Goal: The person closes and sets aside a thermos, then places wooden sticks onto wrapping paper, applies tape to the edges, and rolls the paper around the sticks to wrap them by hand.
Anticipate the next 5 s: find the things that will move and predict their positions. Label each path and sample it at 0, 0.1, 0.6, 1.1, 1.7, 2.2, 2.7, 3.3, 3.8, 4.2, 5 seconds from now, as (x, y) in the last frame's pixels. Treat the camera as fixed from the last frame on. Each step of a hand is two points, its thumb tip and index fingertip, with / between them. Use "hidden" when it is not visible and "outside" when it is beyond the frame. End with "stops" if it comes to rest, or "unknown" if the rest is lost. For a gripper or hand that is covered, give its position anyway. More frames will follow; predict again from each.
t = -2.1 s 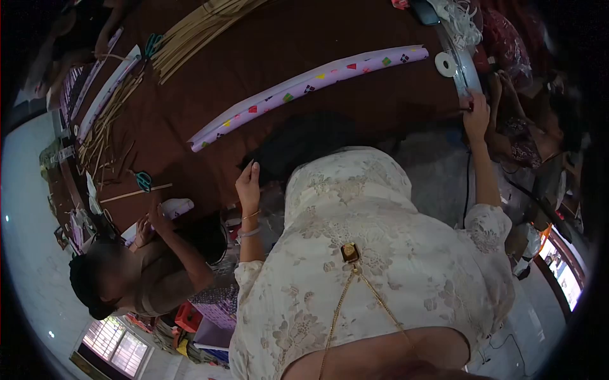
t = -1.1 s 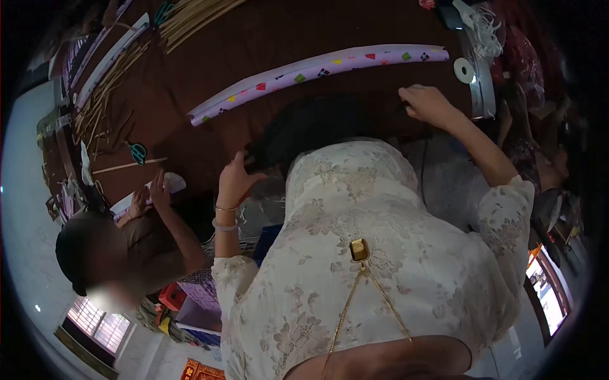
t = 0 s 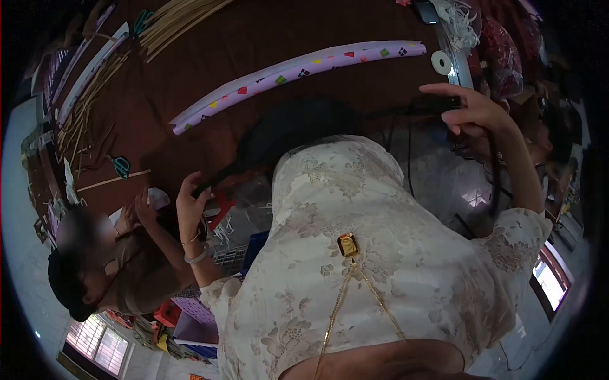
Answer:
black waist bag: (299, 125) (299, 125) (293, 127) (302, 126) (304, 125) (343, 124) (338, 125) (329, 124) (325, 128) (323, 129) (315, 123)
left hand: (206, 189)/(200, 175) (205, 194)/(201, 180) (199, 161)/(207, 147) (237, 133)/(225, 115) (288, 198)/(306, 165) (360, 102)/(358, 97) (327, 110)/(332, 107) (312, 109)/(322, 100) (318, 119)/(319, 109) (321, 120)/(322, 110) (307, 142)/(299, 120)
right hand: (452, 109)/(426, 89) (453, 118)/(432, 85) (396, 90)/(377, 87) (369, 76)/(379, 86) (352, 120)/(343, 99) (393, 104)/(386, 109) (375, 120)/(373, 127) (366, 112)/(358, 104) (357, 115)/(349, 102) (350, 119)/(341, 106) (349, 123)/(349, 111)

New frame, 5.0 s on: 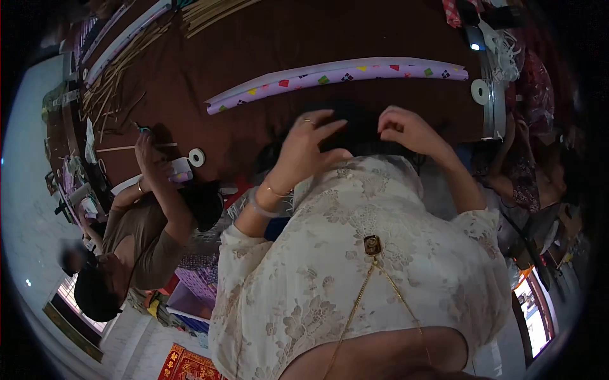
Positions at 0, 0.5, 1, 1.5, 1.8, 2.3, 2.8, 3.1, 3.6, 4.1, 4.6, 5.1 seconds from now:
purple patterned wrapping paper: (336, 73) (336, 73) (336, 73) (348, 86) (347, 88) (347, 89) (357, 92) (354, 92) (341, 83) (344, 86) (345, 86) (352, 85)
black waist bag: (350, 128) (332, 125) (345, 115) (355, 140) stops
left hand: (341, 146)/(337, 124) (302, 140)/(285, 128) (311, 141)/(293, 109) (295, 111)/(291, 93) (291, 107)/(285, 93) (292, 109)/(288, 94) (294, 109)/(292, 92) (293, 113)/(288, 96) (286, 98)/(280, 88) (292, 109)/(284, 97) stops
right hand: (381, 134)/(383, 123) (364, 132)/(360, 97) (389, 133)/(387, 98) (418, 102)/(415, 91) (412, 94)/(408, 78) (411, 97)/(412, 83) (415, 106)/(416, 88) (416, 104)/(416, 87) (413, 95)/(411, 79) (411, 98)/(412, 83) (411, 97)/(413, 81) (410, 100)/(412, 87)

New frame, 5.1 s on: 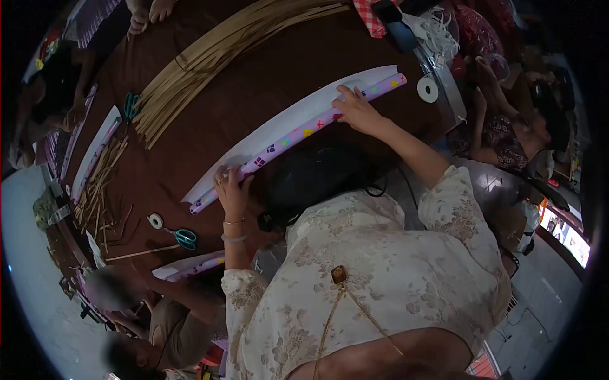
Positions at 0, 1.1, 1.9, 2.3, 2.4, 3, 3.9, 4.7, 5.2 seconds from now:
purple patterned wrapping paper: (291, 128) (278, 141) (264, 150) (269, 144) (277, 142) (290, 132) (274, 143) (273, 133) (239, 149)
left hand: (250, 177)/(236, 166) (248, 179)/(236, 172) (220, 196)/(201, 200) (204, 200)/(198, 205) (205, 200)/(198, 206) (199, 201)/(195, 204) (195, 200)/(192, 201) (251, 171)/(232, 168) (213, 157)/(214, 154)
right hand: (341, 118)/(337, 106) (345, 114)/(339, 102) (347, 110)/(335, 99) (347, 111)/(336, 100) (347, 113)/(338, 102) (346, 115)/(338, 104) (347, 111)/(337, 100) (339, 116)/(333, 104) (296, 143)/(291, 126)

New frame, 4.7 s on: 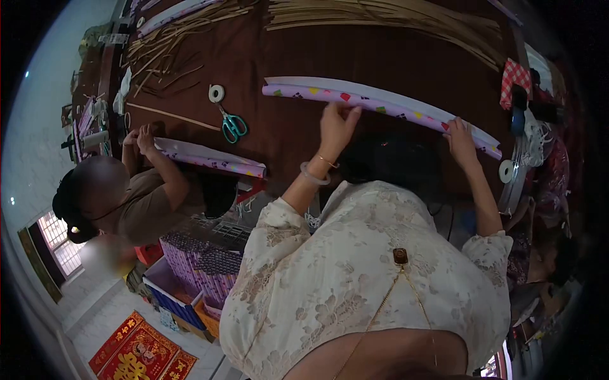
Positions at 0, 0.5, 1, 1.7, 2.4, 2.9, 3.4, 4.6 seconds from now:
purple patterned wrapping paper: (388, 104) (367, 92) (324, 94) (332, 123) (339, 129) (345, 107) (348, 88) (348, 90)
left hand: (361, 116)/(342, 101) (337, 78)/(334, 78) (271, 83)/(272, 85) (252, 91)/(256, 90) (245, 93)/(249, 92) (259, 88)/(262, 90) (334, 82)/(327, 79) (327, 103)/(324, 93)
right hand: (447, 136)/(450, 124) (411, 126)/(419, 111) (450, 141)/(448, 135) (423, 166)/(412, 134) (414, 173)/(427, 131) (452, 149)/(438, 143) (379, 110)/(382, 93) (407, 109)/(399, 96)

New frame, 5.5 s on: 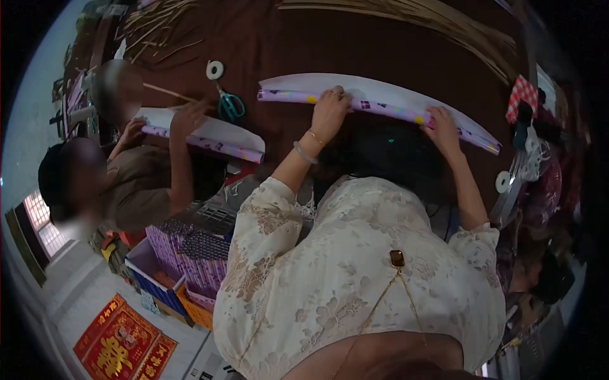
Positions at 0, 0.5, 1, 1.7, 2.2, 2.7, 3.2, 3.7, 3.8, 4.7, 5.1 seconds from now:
purple patterned wrapping paper: (383, 101) (397, 108) (412, 112) (397, 108) (387, 107) (388, 106) (388, 106) (388, 106) (388, 106) (392, 104) (399, 105)
white tape roll: (503, 181) (503, 181) (503, 181) (509, 157) (363, 86) (363, 90) (362, 88) (353, 83) (347, 81) (351, 79) (355, 79)
left hand: (350, 111)/(351, 97) (349, 109)/(347, 97) (349, 109)/(353, 95) (355, 107)/(349, 97) (360, 108)/(353, 95) (328, 94)/(325, 85) (339, 80)/(335, 80) (333, 77)/(329, 76) (323, 73)/(319, 72) (286, 70)/(283, 71) (289, 65)/(286, 67)
right hand: (426, 128)/(429, 111) (425, 132)/(432, 120) (445, 136)/(455, 127) (508, 160)/(505, 156) (382, 84)/(365, 82) (379, 91)/(363, 87) (380, 91)/(364, 86) (378, 88)/(367, 87) (372, 88)/(366, 89) (364, 89)/(364, 77) (366, 86)/(368, 74)

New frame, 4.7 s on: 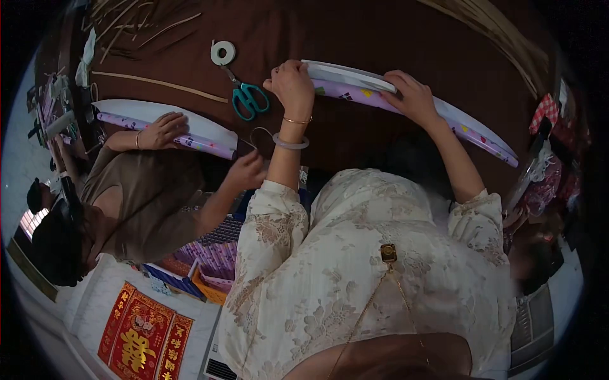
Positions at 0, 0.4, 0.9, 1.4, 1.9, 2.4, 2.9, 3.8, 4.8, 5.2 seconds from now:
purple patterned wrapping paper: (407, 103) (414, 105) (414, 105) (429, 109) (450, 120) (448, 116) (434, 107) (429, 100) stops
white tape roll: (373, 82) (379, 83) (381, 81) (380, 80) (371, 83) (366, 79) (344, 80) stops
left hand: (303, 66)/(300, 67) (307, 62)/(303, 64) (309, 60)/(304, 64) (308, 60)/(302, 63) (306, 61)/(295, 63) (303, 60)/(292, 60) (302, 60)/(290, 61) (297, 57)/(284, 56) (299, 56)/(288, 57) (299, 56)/(290, 60)
right hand: (385, 93)/(386, 80) (388, 91)/(390, 79) (390, 91)/(391, 79) (393, 94)/(396, 82) (392, 97)/(394, 81) (387, 96)/(389, 82) (532, 114)/(536, 117) (536, 128)/(550, 136) stops

